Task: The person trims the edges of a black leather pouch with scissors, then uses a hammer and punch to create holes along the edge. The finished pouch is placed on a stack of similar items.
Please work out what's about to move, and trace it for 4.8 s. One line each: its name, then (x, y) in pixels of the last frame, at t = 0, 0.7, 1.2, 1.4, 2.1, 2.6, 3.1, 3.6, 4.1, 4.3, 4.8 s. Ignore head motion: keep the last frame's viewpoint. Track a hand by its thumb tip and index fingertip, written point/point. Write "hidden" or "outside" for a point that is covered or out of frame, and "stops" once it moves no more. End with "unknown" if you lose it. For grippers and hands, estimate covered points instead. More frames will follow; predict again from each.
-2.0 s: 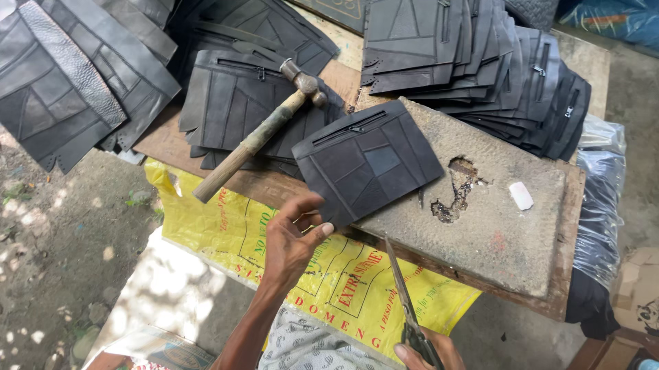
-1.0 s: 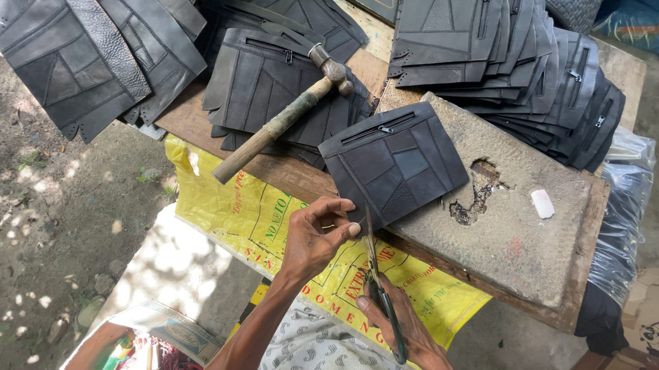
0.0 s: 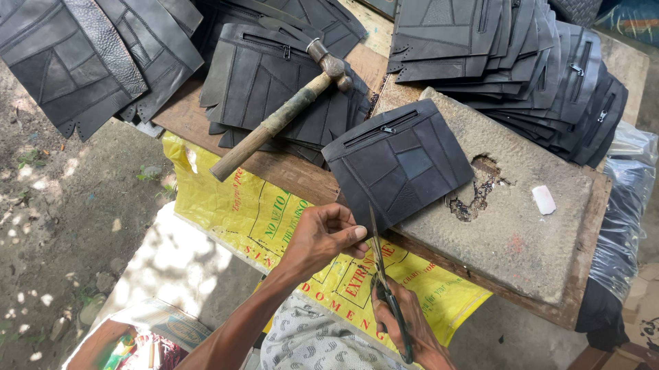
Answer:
black leather zippered pouch panel: (397, 166) (400, 171) (401, 176) (406, 180) (416, 199) (417, 202) (415, 201) (415, 202) (415, 203) (417, 204) (423, 192)
black-handled metal scissors: (381, 275) (386, 278) (387, 286) (390, 292) (403, 309) (403, 312) (404, 311) (404, 309) (403, 309) (402, 309) (404, 326)
left hand: (363, 229)/(358, 231) (373, 232)/(361, 241) (375, 240)/(367, 246) (378, 243)/(367, 251) (396, 267)/(389, 275) (397, 270)/(390, 276) (397, 271)/(391, 277) (398, 274)/(390, 281) (398, 274)/(388, 281) (399, 274)/(389, 280) (398, 258)/(390, 263)
right hand: (379, 304)/(377, 304) (380, 305)/(380, 305) (380, 315)/(378, 317) (383, 318)/(380, 325) (397, 334)/(388, 326) (394, 336)/(395, 338) (396, 353)/(392, 335) (390, 333)/(385, 325) (397, 337)/(387, 333) (391, 332)/(387, 334) (396, 351)/(392, 355)

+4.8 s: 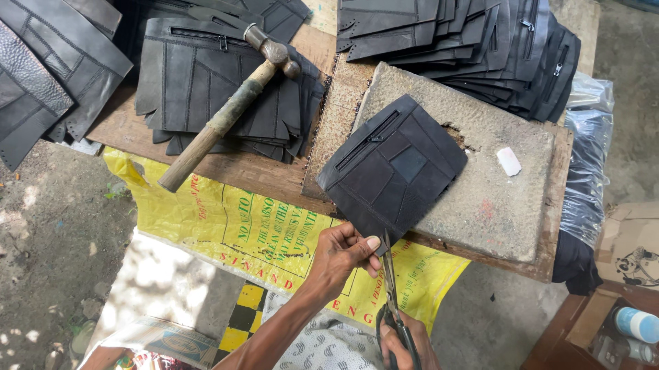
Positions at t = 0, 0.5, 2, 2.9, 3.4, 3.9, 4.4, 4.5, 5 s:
black leather zippered pouch panel: (392, 170) (393, 171) (391, 178) (323, 127) (341, 154) (342, 147) (346, 141) stops
black-handled metal scissors: (392, 303) (391, 310) (397, 317) (433, 256) (415, 183) (428, 222) (389, 279) (389, 273) (390, 270)
left hand: (375, 239)/(367, 246) (376, 241)/(369, 248) (361, 234)/(352, 240) (316, 158)/(293, 152) (351, 195)/(348, 189) (350, 187)/(346, 177) (360, 182)/(358, 177) stops
right hand: (387, 329)/(384, 333) (383, 332)/(383, 342) (391, 339)/(393, 333) (404, 284)/(398, 288) (375, 225)/(388, 236) (401, 250)/(389, 249) (383, 310)/(380, 317) (379, 301)/(376, 310) (373, 293)/(380, 306)

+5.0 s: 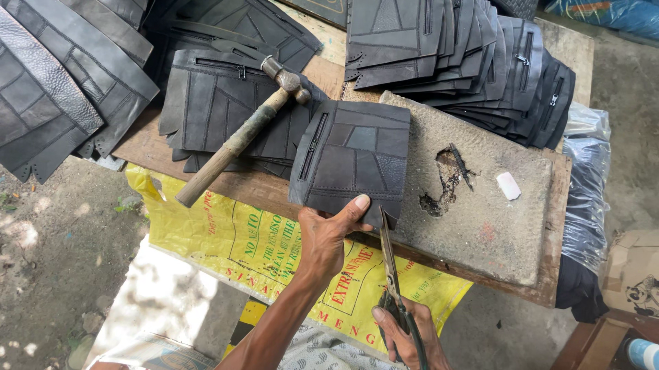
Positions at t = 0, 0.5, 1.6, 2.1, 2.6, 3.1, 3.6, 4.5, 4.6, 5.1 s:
black leather zippered pouch panel: (351, 162) (352, 163) (349, 161) (351, 160) (353, 159) (356, 158) (349, 154) (324, 150) (320, 175) (345, 221)
black-handled metal scissors: (393, 288) (393, 287) (412, 306) (384, 301) (379, 290) (379, 293) (392, 311) (421, 245) (438, 239) (466, 206)
left hand: (363, 201)/(361, 195) (364, 201)/(363, 202) (335, 201)/(332, 194) (350, 226)/(342, 198) (354, 228)/(346, 206) (356, 226)/(347, 212) (356, 189)/(356, 184) (321, 182)/(323, 168) (310, 193)/(313, 168) (284, 227)/(296, 197)
right hand: (376, 310)/(384, 323) (377, 310)/(386, 323) (400, 336)/(400, 341) (371, 335)/(379, 337) (367, 308)/(373, 321) (366, 313)/(375, 334) (385, 331)/(388, 333) (393, 276)/(389, 285) (415, 263)/(403, 272) (432, 240)/(433, 240)

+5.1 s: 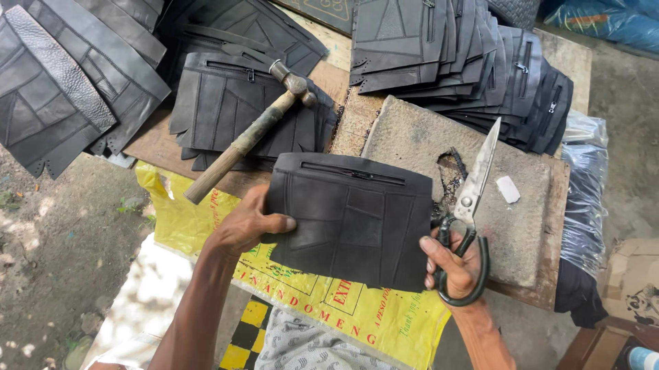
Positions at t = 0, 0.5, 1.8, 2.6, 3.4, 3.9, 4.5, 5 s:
black leather zippered pouch panel: (350, 219) (354, 183) (340, 156) (341, 159) (341, 163) (342, 163) (345, 161) (348, 160)
black-handled metal scissors: (466, 208) (470, 183) (399, 254) (403, 256) (407, 251) (409, 252) (413, 256) (416, 259)
left hand: (291, 223)/(302, 195) (357, 213)/(359, 208) (371, 191)/(376, 192) (381, 198)/(382, 194) (387, 200)/(386, 190) (388, 201)/(384, 196) (390, 200)/(387, 202) (390, 199)/(385, 196)
right hand: (433, 240)/(434, 240) (420, 214)/(422, 217) (379, 271)/(379, 276) (387, 273)/(384, 275) (383, 273)/(389, 263) (396, 283)/(391, 277) (404, 289)/(403, 289) (410, 291)/(409, 293)

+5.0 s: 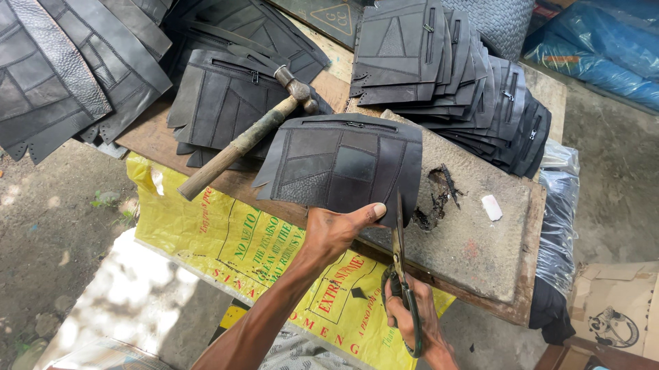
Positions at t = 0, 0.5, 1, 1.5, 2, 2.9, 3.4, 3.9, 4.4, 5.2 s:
black leather zippered pouch panel: (342, 166) (344, 169) (345, 171) (344, 174) (345, 178) (373, 172) (363, 177) (368, 184) stops
black-handled metal scissors: (399, 267) (401, 271) (400, 272) (397, 271) (396, 271) (441, 238) (394, 324) (360, 301) stops
left hand: (380, 206)/(376, 203) (380, 211)/(373, 211) (379, 214)/(374, 216) (379, 219)/(370, 223) (380, 218)/(369, 220) (367, 201)/(370, 187) (339, 234)/(336, 221) (348, 245)/(347, 229) (351, 246)/(349, 231) (354, 247)/(343, 244)
right hand: (393, 299)/(392, 301) (396, 301)/(395, 306) (395, 306)/(394, 309) (389, 299)/(388, 300) (391, 300)/(389, 304) (411, 250)/(398, 252) (377, 354)/(373, 346) (346, 323)/(347, 328) (350, 319)/(348, 328) (350, 318)/(353, 326)

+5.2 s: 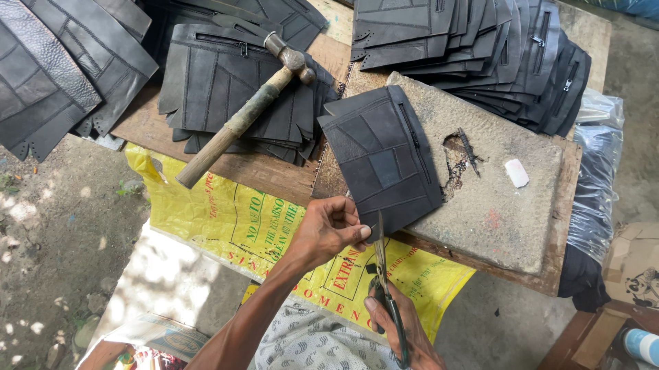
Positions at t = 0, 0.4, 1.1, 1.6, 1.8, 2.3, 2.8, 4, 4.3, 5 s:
black leather zippered pouch panel: (381, 161) (384, 167) (391, 183) (395, 185) (395, 187) (392, 186) (394, 191) (394, 192) (395, 199) (398, 203)
black-handled metal scissors: (382, 280) (387, 285) (394, 299) (395, 303) (396, 303) (397, 303) (398, 307) (404, 309) (406, 314) (409, 317)
left hand: (367, 227)/(356, 224) (373, 234)/(360, 231) (384, 253)/(369, 258) (386, 257)/(372, 259) (386, 259)/(373, 261) (389, 262)/(378, 263) (391, 265)/(383, 269) (397, 266)/(389, 279) (401, 274)/(393, 285) (404, 279)/(393, 290)
right hand: (368, 298)/(372, 305) (379, 312)/(377, 313) (384, 322)/(383, 322) (387, 329)/(386, 332) (386, 329)/(386, 332) (389, 327)/(388, 330) (391, 335)/(385, 335) (391, 330)/(387, 334) (391, 330)/(386, 328) (391, 330)/(387, 325)

